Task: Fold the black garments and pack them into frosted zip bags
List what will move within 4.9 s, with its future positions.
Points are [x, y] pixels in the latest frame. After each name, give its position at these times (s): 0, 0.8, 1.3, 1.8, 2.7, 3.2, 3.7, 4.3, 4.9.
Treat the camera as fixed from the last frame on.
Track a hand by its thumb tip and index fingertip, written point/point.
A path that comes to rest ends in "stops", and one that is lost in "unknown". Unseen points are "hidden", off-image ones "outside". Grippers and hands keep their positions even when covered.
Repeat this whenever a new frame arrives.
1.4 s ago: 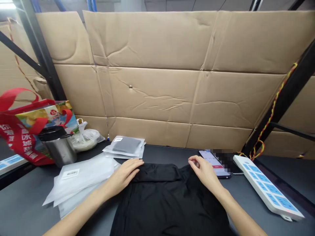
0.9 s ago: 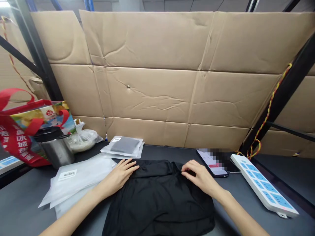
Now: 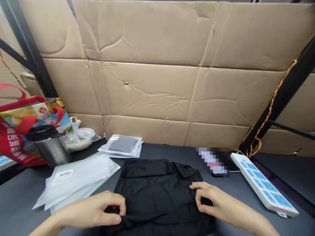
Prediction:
black garment: [160, 199] [161, 196] [157, 177] [161, 177] [157, 177] [155, 178] [163, 177] [156, 183] [153, 178]
left hand: [120, 220]/[122, 221] [121, 215]/[117, 218] [130, 167]/[131, 166] [136, 165]/[132, 169] [135, 163]/[134, 169] [136, 169]/[136, 171] [147, 173]/[144, 173] [133, 171]/[135, 167] [97, 172]/[96, 176]
right hand: [202, 211]/[201, 212] [203, 203]/[204, 209] [186, 163]/[189, 169] [197, 165]/[199, 170] [180, 154]/[178, 151] [174, 167]/[181, 171] [177, 161]/[179, 162] [160, 201]/[147, 177] [159, 186]/[151, 170]

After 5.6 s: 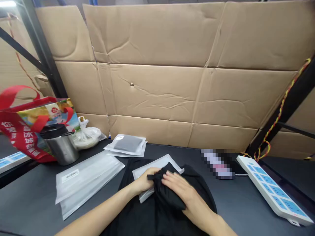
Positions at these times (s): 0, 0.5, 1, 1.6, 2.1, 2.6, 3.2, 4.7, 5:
black garment: [168, 186] [170, 196] [168, 185] [166, 175] [163, 172] [162, 172] [165, 177] [128, 140] [128, 140]
black garment: [155, 216] [155, 216] [155, 216] [155, 216] [155, 216] [155, 216] [155, 216] [155, 216] [159, 200]
frosted zip bag: [155, 173] [155, 171] [164, 170] [165, 175] [162, 174] [161, 173] [163, 177] [126, 141] [126, 141]
left hand: [167, 178]/[166, 183] [165, 174]/[167, 181] [170, 179]/[173, 180] [162, 194]/[172, 179] [173, 192]/[176, 183] [174, 193]/[174, 194] [152, 189]/[165, 173] [133, 152]/[136, 149] [137, 161]/[140, 162]
right hand: [183, 196]/[166, 177] [187, 212]/[160, 190] unknown

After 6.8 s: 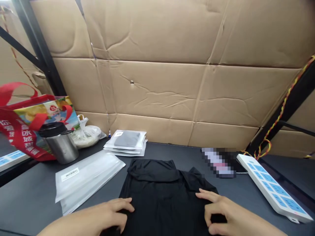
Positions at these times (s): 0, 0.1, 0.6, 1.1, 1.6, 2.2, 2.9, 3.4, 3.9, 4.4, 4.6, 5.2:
black garment: [165, 203] [165, 204] [166, 185] [174, 186] [175, 182] [167, 183] [159, 179] [158, 179] [162, 175] [153, 182] [148, 181] [146, 177]
left hand: outside [120, 212]/[127, 211] [134, 168]/[133, 170] [187, 173]/[184, 171] [182, 166]/[182, 167] [138, 167]/[137, 167] [142, 165]/[140, 168] [141, 165]/[140, 168] [147, 174]/[154, 167] [145, 174]/[153, 168] [146, 174]/[153, 167] [117, 166]/[116, 165]
right hand: [212, 226]/[211, 228] [206, 204]/[208, 208] [191, 172]/[192, 171] [193, 168]/[192, 166] [196, 170]/[203, 179] [203, 172]/[212, 178] [175, 166]/[176, 169] [182, 173]/[189, 177] [186, 165]/[187, 163] [158, 203]/[150, 176] [166, 187]/[153, 168] [146, 191]/[149, 169]

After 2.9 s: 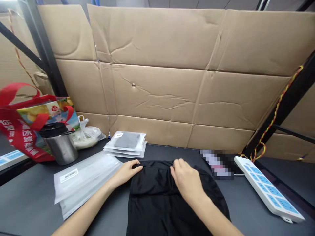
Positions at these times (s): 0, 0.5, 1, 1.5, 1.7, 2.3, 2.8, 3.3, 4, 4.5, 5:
black garment: [161, 179] [160, 179] [165, 176] [157, 182] [152, 181] [150, 178] [149, 175] [203, 157] [171, 185] [165, 172] [171, 170]
frosted zip bag: [84, 175] [84, 175] [84, 175] [84, 175] [84, 175] [83, 173] [89, 178] [160, 171] [158, 169] [160, 165] [171, 170]
left hand: [142, 166]/[140, 170] [142, 166]/[141, 170] [147, 175]/[154, 169] [145, 175]/[153, 170] [146, 175]/[153, 169] [118, 167]/[117, 166] [114, 167]/[111, 172] [171, 183]/[173, 186] [167, 171]/[167, 176] [170, 167]/[170, 172] [170, 179]/[177, 170]
right hand: [175, 167]/[176, 170] [182, 174]/[189, 178] [185, 166]/[187, 165] [158, 204]/[151, 177] [166, 188]/[154, 169] [147, 192]/[149, 171] [154, 178]/[152, 167] [206, 164]/[206, 153] [183, 200]/[166, 181] [161, 186]/[151, 175] unknown

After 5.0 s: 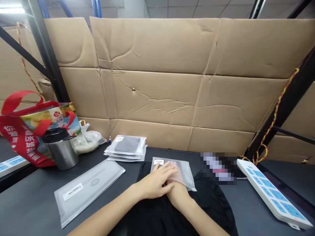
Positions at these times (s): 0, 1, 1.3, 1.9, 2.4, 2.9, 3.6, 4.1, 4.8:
black garment: [171, 174] [170, 169] [167, 169] [166, 172] [170, 155] [160, 157] stops
black garment: [172, 216] [172, 216] [172, 216] [172, 216] [172, 216] [172, 216] [167, 212] [177, 214] [168, 207]
frosted zip bag: [171, 174] [169, 171] [165, 171] [166, 173] [169, 156] [160, 157] stops
left hand: [170, 183]/[177, 174] [191, 185]/[191, 183] [176, 188]/[178, 186] [144, 184]/[148, 183] [156, 162]/[167, 156] [155, 167]/[157, 160] [134, 185]/[134, 188] [153, 199]/[164, 186] [144, 209]/[149, 201]

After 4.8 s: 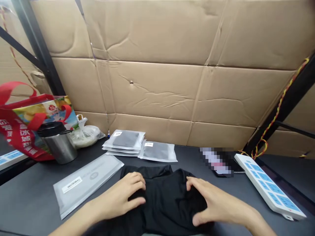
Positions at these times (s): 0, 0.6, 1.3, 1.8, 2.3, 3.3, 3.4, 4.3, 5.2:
black garment: [165, 200] [162, 185] [161, 176] [164, 179] [164, 178] [162, 178] [162, 178] [160, 179] [166, 178]
left hand: [141, 201]/[147, 194] [119, 184]/[123, 185] [130, 166]/[130, 170] [160, 171]/[162, 165] [177, 174]/[180, 175] [131, 172]/[131, 175] [133, 173]/[134, 176] [144, 173]/[151, 169] [144, 182]/[157, 176]
right hand: [198, 220]/[189, 194] [194, 176]/[192, 183] [184, 169]/[183, 168] [185, 177]/[182, 176] [185, 161]/[186, 163] [189, 170]/[197, 177] [192, 175]/[201, 181] [180, 170]/[178, 170] [162, 198]/[159, 174]

